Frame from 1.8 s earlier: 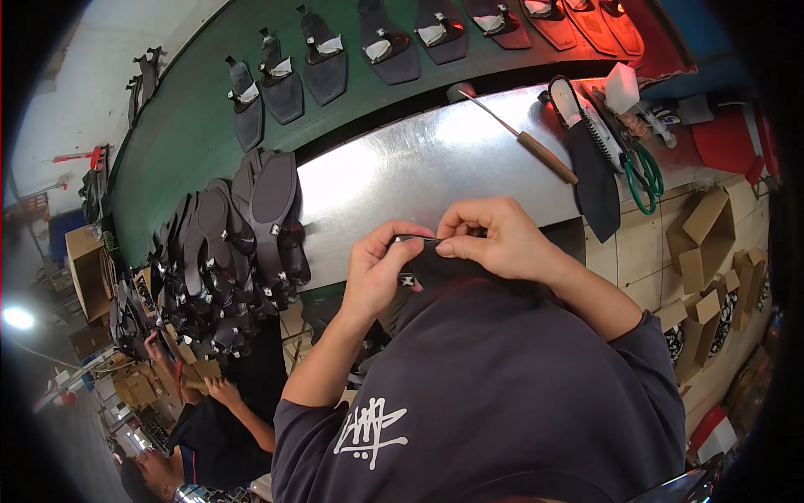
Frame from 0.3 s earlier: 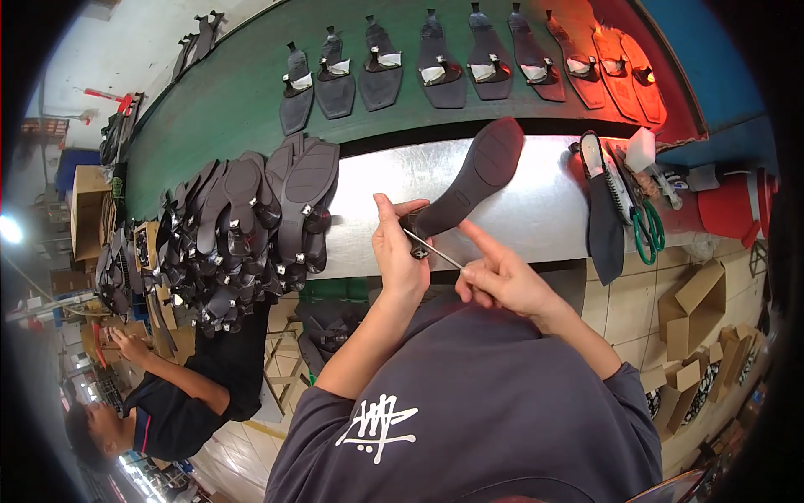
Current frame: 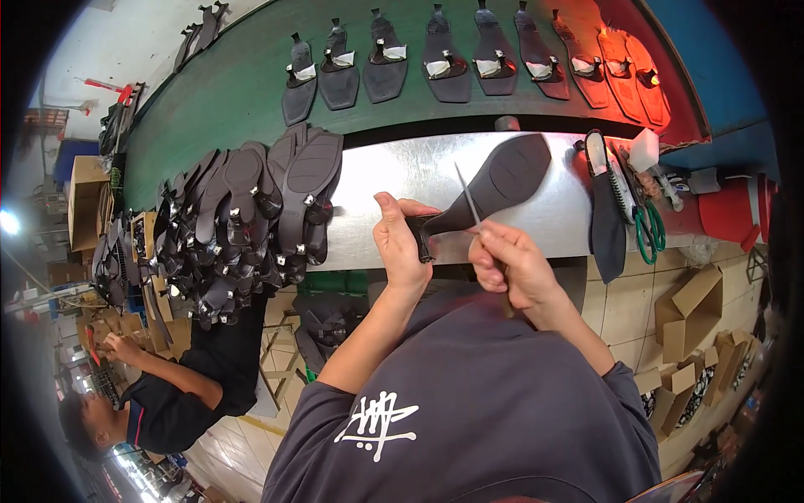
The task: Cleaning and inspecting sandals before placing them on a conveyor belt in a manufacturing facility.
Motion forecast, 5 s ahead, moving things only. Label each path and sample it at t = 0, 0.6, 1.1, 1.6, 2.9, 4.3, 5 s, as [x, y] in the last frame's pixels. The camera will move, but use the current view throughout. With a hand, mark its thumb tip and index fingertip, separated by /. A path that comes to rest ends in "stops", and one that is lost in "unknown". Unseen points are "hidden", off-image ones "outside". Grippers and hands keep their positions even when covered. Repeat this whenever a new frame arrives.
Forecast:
wooden-handled awl: [481, 229] [450, 261] [466, 240] [453, 256] [455, 213] [544, 180] [560, 190]
black heeled sandal sole: [480, 197] [473, 189] [408, 180] [407, 174] [428, 175] hidden hidden
black heeled sandal sole: [299, 83] [299, 83] [299, 83] [299, 83] [299, 83] [291, 95] [285, 43]
left hand: [372, 198]/[427, 214] [346, 200]/[411, 210] [365, 188]/[424, 203] [358, 188]/[419, 206] [427, 188]/[449, 187] [290, 85]/[278, 80] [266, 45]/[256, 44]
right hand: [478, 241]/[461, 228] [463, 268]/[459, 258] [477, 251]/[477, 246] [461, 267]/[463, 264] [444, 233]/[436, 215] [551, 185]/[547, 167] [564, 195]/[557, 170]

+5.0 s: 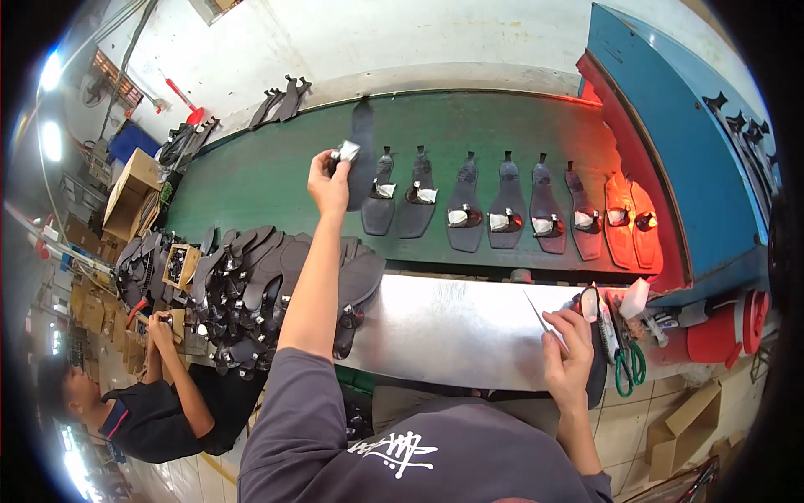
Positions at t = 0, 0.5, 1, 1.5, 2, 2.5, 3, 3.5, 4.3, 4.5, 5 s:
black heeled sandal sole: [358, 157] [471, 347] [489, 352] [484, 359] [483, 368] [483, 370] [481, 371] [484, 378] stops
left hand: [344, 157]/[336, 151] [458, 329]/[462, 318] [448, 355]/[453, 329] [443, 354]/[450, 329] [445, 361]/[454, 337] [447, 362]/[457, 338] [446, 368]/[452, 340] [439, 375]/[450, 352] [437, 361]/[460, 342] [438, 363]/[461, 344] [445, 364]/[460, 341]
right hand: [552, 338]/[550, 318] [481, 369]/[507, 353] [485, 386]/[506, 358] [490, 388]/[500, 362] [491, 384]/[491, 361] [490, 385]/[490, 362] [490, 387]/[486, 361] [480, 388]/[482, 363] [480, 379]/[481, 357] [476, 383]/[474, 374] [470, 395]/[471, 380]

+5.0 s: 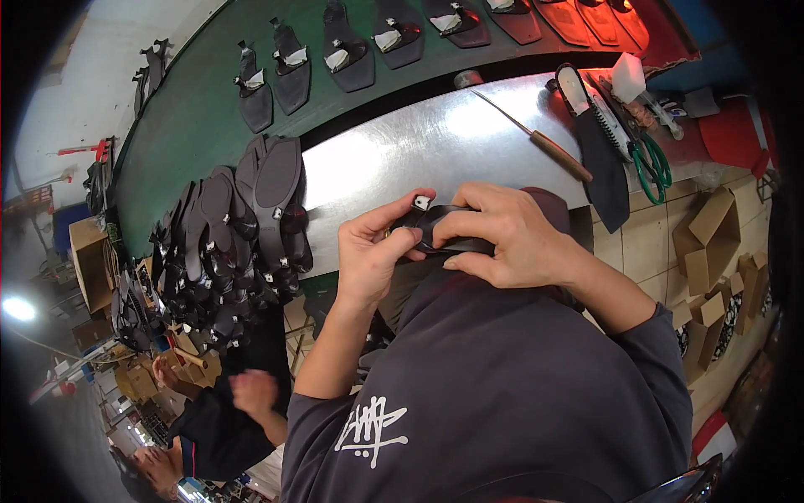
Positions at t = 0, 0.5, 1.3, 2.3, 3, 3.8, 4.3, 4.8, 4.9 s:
wooden-handled awl: [536, 137] [536, 137] [536, 137] [536, 137] [453, 228] [454, 219] [442, 238] [445, 220] [440, 224]
black heeled sandal sole: [470, 234] [471, 232] [468, 237] [434, 182] [441, 151] [458, 164] [453, 163] [387, 128] [377, 128]
left hand: [412, 230]/[417, 192] [415, 222]/[420, 188] [414, 231]/[433, 213] [361, 210]/[376, 201] [399, 184]/[418, 182] [345, 187]/[402, 193] [339, 188]/[400, 192] [329, 163]/[391, 171] [334, 168]/[394, 173]
right hand: [460, 259]/[452, 240] [458, 250]/[455, 235] [463, 241]/[462, 215] [484, 145]/[483, 118] [458, 233]/[442, 187] [455, 221]/[437, 206] [450, 245]/[446, 238] [458, 223]/[452, 225] [449, 225]/[450, 229]

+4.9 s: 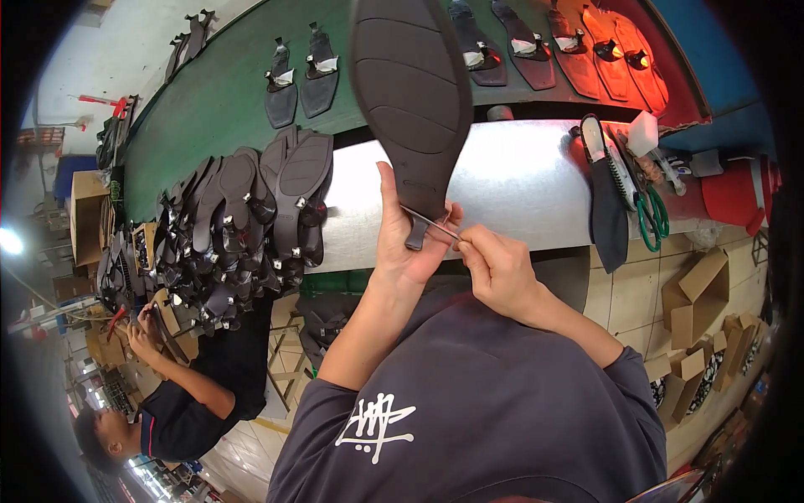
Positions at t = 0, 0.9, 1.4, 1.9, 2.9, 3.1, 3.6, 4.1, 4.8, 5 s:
wooden-handled awl: [461, 239] [452, 259] [512, 206] [537, 162] [558, 155] [563, 159] [571, 170] stops
black heeled sandal sole: [420, 141] [398, 136] [320, 143] hidden hidden hidden hidden hidden hidden hidden
black heeled sandal sole: [280, 87] [280, 87] [280, 87] [280, 87] [271, 91] [273, 92] [444, 166] [490, 196] [480, 234] [484, 232]
left hand: [372, 170]/[427, 185] [366, 159]/[393, 160] [280, 170]/[292, 162] [127, 277]/[121, 280] [280, 93]/[270, 94] [271, 94]/[263, 88] [389, 156]/[385, 130] [422, 217]/[428, 178] [414, 218]/[428, 198] [418, 223]/[434, 189]
right hand: [467, 243]/[467, 246] [455, 267]/[455, 272] [511, 206]/[504, 214] [543, 171]/[536, 155] [566, 166]/[563, 130] [569, 171]/[566, 134] [496, 209]/[499, 132] [498, 246]/[529, 215] [499, 261]/[494, 216] [501, 256]/[498, 214]

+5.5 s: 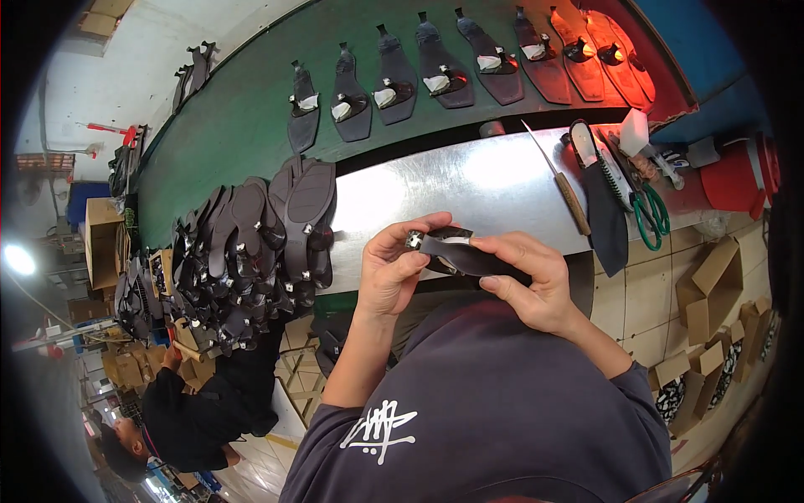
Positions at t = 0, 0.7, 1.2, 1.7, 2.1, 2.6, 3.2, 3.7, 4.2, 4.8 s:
black heeled sandal sole: [472, 258] [472, 259] [473, 263] [470, 268] [477, 260] [470, 266] [475, 267] [469, 264] [468, 271] [464, 284]
left hand: [425, 261]/[426, 227] [428, 266]/[427, 231] [434, 272]/[437, 238] [426, 275]/[443, 244] [430, 250]/[439, 216] [421, 240]/[443, 224] [425, 236]/[442, 215] [413, 233]/[435, 217] [426, 247]/[444, 234] [446, 263]/[455, 257]
right hand: [490, 281]/[478, 243] [491, 280]/[476, 241] [490, 277]/[472, 239] [479, 280]/[469, 245] [481, 266]/[470, 234] [473, 279]/[459, 265] [468, 286]/[469, 265] [464, 281]/[467, 269] [472, 266]/[484, 259] [471, 275]/[483, 271]

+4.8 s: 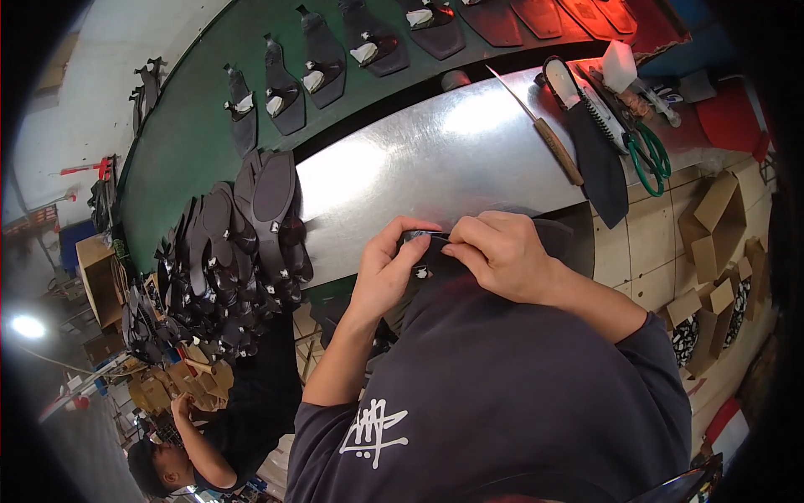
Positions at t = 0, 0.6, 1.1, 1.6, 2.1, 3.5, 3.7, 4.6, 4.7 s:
wooden-handled awl: [540, 126] [540, 126] [532, 115] [449, 241] [463, 213] [451, 219] [456, 212] [444, 212] [440, 206]
black heeled sandal sole: [450, 255] [449, 259] [390, 168] [424, 158] [441, 167] [427, 143] [432, 142] [420, 152] [435, 151]
left hand: [424, 238]/[433, 230] [422, 246]/[426, 242] [340, 224]/[354, 205] [386, 200]/[404, 195] [383, 195]/[410, 197] [354, 177]/[397, 171] [374, 165]/[407, 163] [378, 173]/[431, 171] [395, 177]/[441, 171]
right hand: [453, 249]/[465, 243] [454, 245]/[454, 237] [525, 127]/[523, 101] [458, 243]/[435, 204] [467, 222]/[444, 193] [463, 223]/[459, 223] [466, 219]/[469, 216] [435, 232]/[423, 193] [431, 232]/[416, 191]

